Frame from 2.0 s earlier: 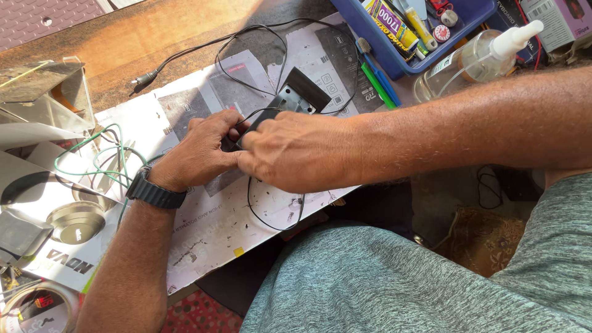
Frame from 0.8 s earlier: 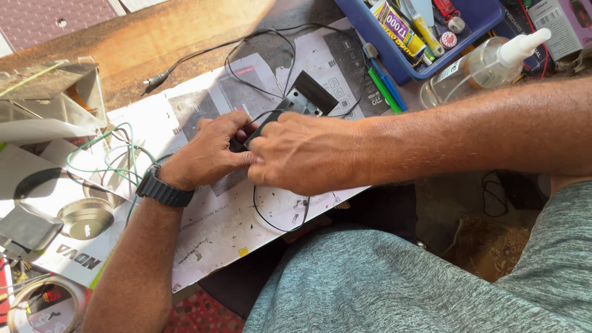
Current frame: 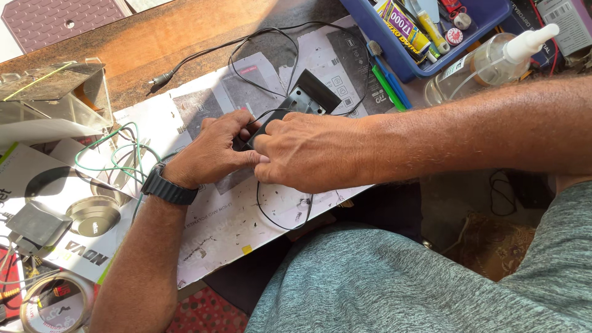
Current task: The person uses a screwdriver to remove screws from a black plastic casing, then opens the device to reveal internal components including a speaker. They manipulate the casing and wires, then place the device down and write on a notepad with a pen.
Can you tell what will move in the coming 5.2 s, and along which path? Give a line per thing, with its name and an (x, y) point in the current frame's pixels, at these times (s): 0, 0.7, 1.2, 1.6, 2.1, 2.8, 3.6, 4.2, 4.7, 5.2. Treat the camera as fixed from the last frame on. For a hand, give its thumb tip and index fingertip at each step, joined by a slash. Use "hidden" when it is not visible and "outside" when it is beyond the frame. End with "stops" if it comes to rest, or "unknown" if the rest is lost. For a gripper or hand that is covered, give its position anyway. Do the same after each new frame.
black plastic speaker casing: (290, 107) (287, 111) (259, 147) (285, 126) (284, 128) (269, 125) (270, 123) (259, 119) (253, 121) (264, 112)
black front panel with speaker driver: hidden hidden hidden hidden hidden hidden (228, 150) (249, 144) (242, 150) (249, 145)
left hand: (267, 164)/(258, 132) (270, 164)/(257, 138) (269, 165)/(257, 135) (263, 161)/(253, 130) (264, 157)/(242, 106) (261, 179)/(230, 135) (255, 162)/(227, 118) (240, 156)/(218, 104) (236, 152)/(218, 117) (241, 156)/(221, 119)
right hand: (279, 174)/(266, 165) (278, 163)/(261, 154) (295, 168)/(282, 161) (393, 129)/(404, 130) (334, 139)/(322, 114) (301, 129)/(275, 101) (298, 137)/(276, 94) (285, 133)/(273, 96) (280, 142)/(272, 104) (285, 138)/(274, 96)

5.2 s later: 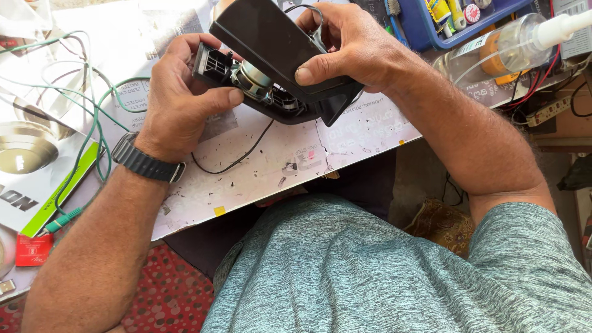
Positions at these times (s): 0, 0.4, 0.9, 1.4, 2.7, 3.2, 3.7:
black plastic speaker casing: (278, 48) (290, 46) (307, 40) (319, 46) (318, 55) (346, 51) (371, 49)
black front panel with speaker driver: (252, 85) (261, 89) (264, 93) (265, 101) (271, 112) (276, 115) (275, 122)
left hand: (240, 96)/(221, 45) (245, 105)/(231, 41) (245, 120)/(241, 42) (243, 127)/(244, 51) (246, 141)/(247, 78) (244, 144)/(245, 86) (241, 154)/(238, 96)
right hand: (300, 83)/(289, 34) (318, 78)/(300, 36) (335, 68)/(307, 29) (342, 73)/(323, 36) (349, 96)/(348, 28) (371, 85)/(362, 31) (391, 61)/(379, 15)

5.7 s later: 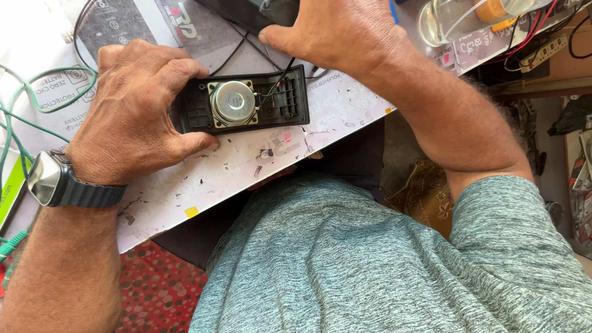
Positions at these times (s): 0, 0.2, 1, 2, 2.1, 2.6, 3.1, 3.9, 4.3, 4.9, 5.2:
black plastic speaker casing: (259, 13) (259, 9) outside (255, 6) (252, 10) (253, 8) (256, 15) (261, 5) (261, 1) (254, 1) outside
black front panel with speaker driver: (240, 103) (243, 106) (230, 95) stops
left hand: (209, 145)/(204, 73) (211, 145)/(205, 76) (219, 131)/(189, 46) (225, 45)/outside (221, 46)/outside (220, 23)/outside (223, 24)/outside (220, 23)/outside (220, 14)/outside (223, 21)/outside (221, 21)/outside

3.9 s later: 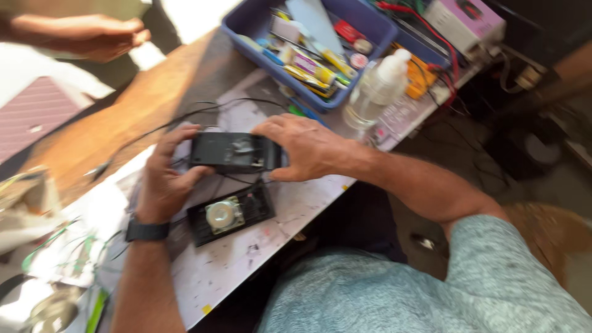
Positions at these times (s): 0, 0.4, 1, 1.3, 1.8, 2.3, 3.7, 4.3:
black plastic speaker casing: (233, 152) (232, 150) (229, 151) (231, 148) (231, 149) (230, 148) (221, 153) (218, 150)
left hand: (213, 171)/(197, 131) (210, 167)/(200, 133) (214, 169)/(203, 137) (215, 168)/(209, 140) (218, 168)/(210, 142) (220, 166)/(212, 142) (224, 170)/(210, 148) (225, 167)/(214, 145)
right hand: (273, 177)/(254, 129) (274, 178)/(254, 140) (290, 162)/(282, 128) (250, 131)/(248, 125) (231, 133)/(236, 133) (244, 149)/(236, 142) (242, 157)/(237, 160) (243, 160)/(237, 152)

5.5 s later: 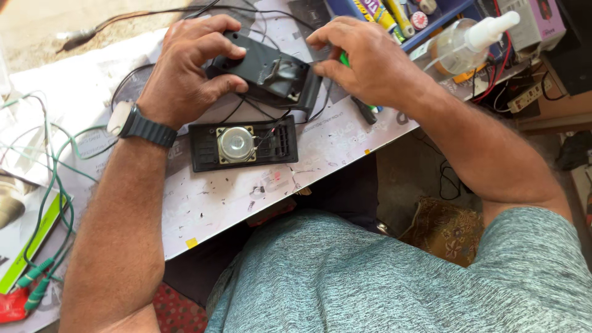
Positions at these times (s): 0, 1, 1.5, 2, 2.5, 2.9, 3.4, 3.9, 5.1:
left hand: (251, 88)/(247, 54) (260, 97)/(256, 41) (260, 101)/(263, 40) (260, 100)/(262, 39) (258, 103)/(261, 41) (258, 103)/(260, 41) (258, 101)/(260, 40) (257, 102)/(259, 41) (259, 109)/(257, 46)
right hand: (315, 72)/(309, 46) (292, 67)/(293, 52) (285, 60)/(289, 55) (293, 69)/(297, 66) (297, 75)/(293, 59) (295, 78)/(295, 61) (291, 74)/(299, 72) (294, 87)/(299, 82) (280, 87)/(292, 83)

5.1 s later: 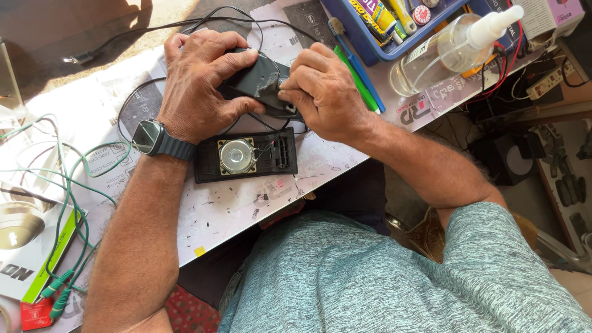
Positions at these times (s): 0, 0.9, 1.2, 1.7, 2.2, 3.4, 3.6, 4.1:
black plastic speaker casing: (261, 85) (262, 89) (261, 91) (254, 66) (260, 71) (237, 78) stops
strip of black tape: (280, 85) (285, 99) (286, 115) (327, 119) (343, 139) hidden hidden hidden
left hand: (260, 118)/(256, 58) (256, 121)/(250, 61) (253, 116)/(245, 59) (249, 96)/(241, 43) (250, 102)/(244, 50) (172, 199)/(145, 206) (186, 198)/(170, 210) (208, 186)/(192, 184)
right hand: (278, 96)/(289, 91) (282, 125)/(292, 120) (284, 152)/(287, 154) (319, 128)/(325, 112) (348, 135)/(346, 131) (309, 128)/(318, 126) (269, 151)/(283, 140) (244, 138)/(241, 87)

